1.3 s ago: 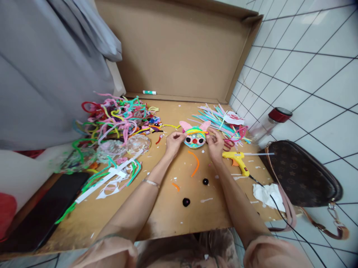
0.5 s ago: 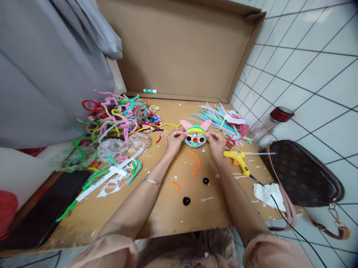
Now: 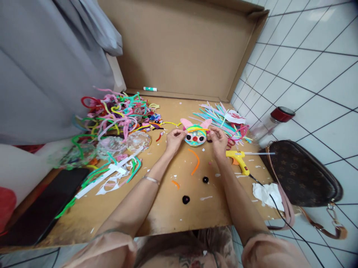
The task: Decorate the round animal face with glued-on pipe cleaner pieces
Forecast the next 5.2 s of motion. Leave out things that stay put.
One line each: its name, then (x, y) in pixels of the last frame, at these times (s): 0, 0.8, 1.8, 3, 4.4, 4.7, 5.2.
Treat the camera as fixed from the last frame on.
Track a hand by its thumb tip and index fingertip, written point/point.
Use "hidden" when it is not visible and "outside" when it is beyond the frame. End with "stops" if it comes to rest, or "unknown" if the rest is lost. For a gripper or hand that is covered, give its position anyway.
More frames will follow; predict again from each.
right hand: (211, 130)/(209, 129) (206, 134)/(203, 134) (207, 132)/(202, 132) (205, 134)/(209, 132) (205, 136)/(203, 132) stops

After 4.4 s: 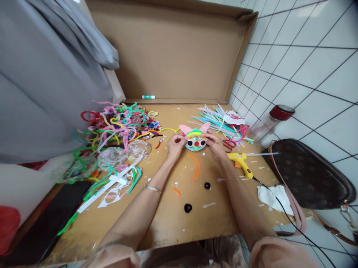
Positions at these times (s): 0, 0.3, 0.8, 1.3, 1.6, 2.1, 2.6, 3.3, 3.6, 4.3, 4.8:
short orange pipe cleaner: (195, 136) (196, 137) (196, 137) (196, 137) (196, 136) (196, 135) (195, 140) (195, 143) (195, 142) (191, 153) (187, 153)
left hand: (187, 138)/(184, 141) (187, 138)/(183, 141) (186, 138)/(183, 141) (187, 137)/(183, 140) (187, 137)/(183, 141) (187, 137)/(183, 140) (186, 136)/(183, 139) (179, 138)/(177, 141) (185, 141)/(183, 142) (190, 155)/(192, 154) (190, 154)/(192, 153)
right hand: (203, 140)/(201, 136) (203, 140)/(204, 136) (203, 141)/(204, 136) (203, 140)/(205, 135) (203, 140)/(205, 135) (203, 139)/(205, 135) (205, 138)/(205, 135) (205, 144)/(208, 147) (200, 149)/(200, 151) (192, 152)/(191, 156) (192, 152)/(192, 154)

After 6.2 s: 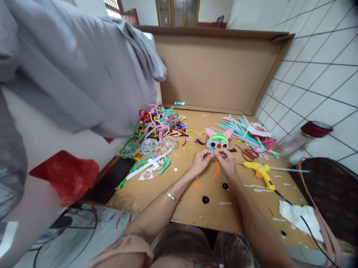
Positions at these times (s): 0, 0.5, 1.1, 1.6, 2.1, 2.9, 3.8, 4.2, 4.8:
yellow hot glue gun: (261, 170) (261, 170) (261, 170) (261, 170) (261, 170) (261, 170) (265, 158) (237, 151) (235, 152)
left hand: (216, 155)/(214, 157) (214, 156)/(214, 159) (213, 157)/(214, 157) (215, 158)/(217, 161) (213, 158)/(215, 159) (214, 157)/(215, 156) (212, 151)/(211, 149) stops
right hand: (214, 152)/(215, 155) (221, 151)/(221, 153) (219, 152)/(219, 155) (220, 153)/(217, 157) (220, 146)/(216, 129) (253, 159)/(249, 155) (255, 160)/(268, 162) (229, 151)/(242, 147) (229, 156)/(237, 150)

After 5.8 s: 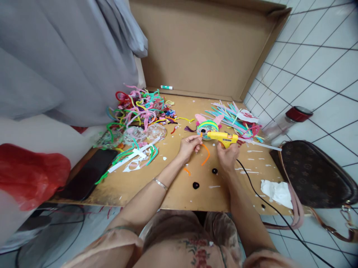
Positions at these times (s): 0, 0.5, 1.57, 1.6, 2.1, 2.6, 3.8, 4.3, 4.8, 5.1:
short orange pipe cleaner: (201, 138) (201, 138) (201, 137) (201, 137) (195, 145) (192, 141) stops
yellow hot glue gun: (225, 138) (227, 137) (226, 138) (226, 138) (228, 137) hidden (213, 144) (215, 143) stops
left hand: (204, 137)/(202, 138) (205, 138)/(202, 138) (204, 138)/(202, 138) (204, 138)/(202, 138) (202, 136)/(199, 136) (197, 132)/(194, 132) (192, 126)/(189, 131) stops

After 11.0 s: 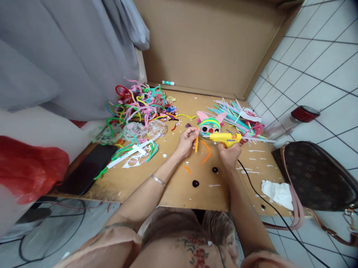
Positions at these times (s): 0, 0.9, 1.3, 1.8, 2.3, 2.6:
short orange pipe cleaner: (197, 140) (201, 146) stops
yellow hot glue gun: hidden (232, 137) (229, 138) (248, 144) (249, 150) (248, 149)
left hand: (203, 130)/(198, 133) (209, 138)/(206, 139) stops

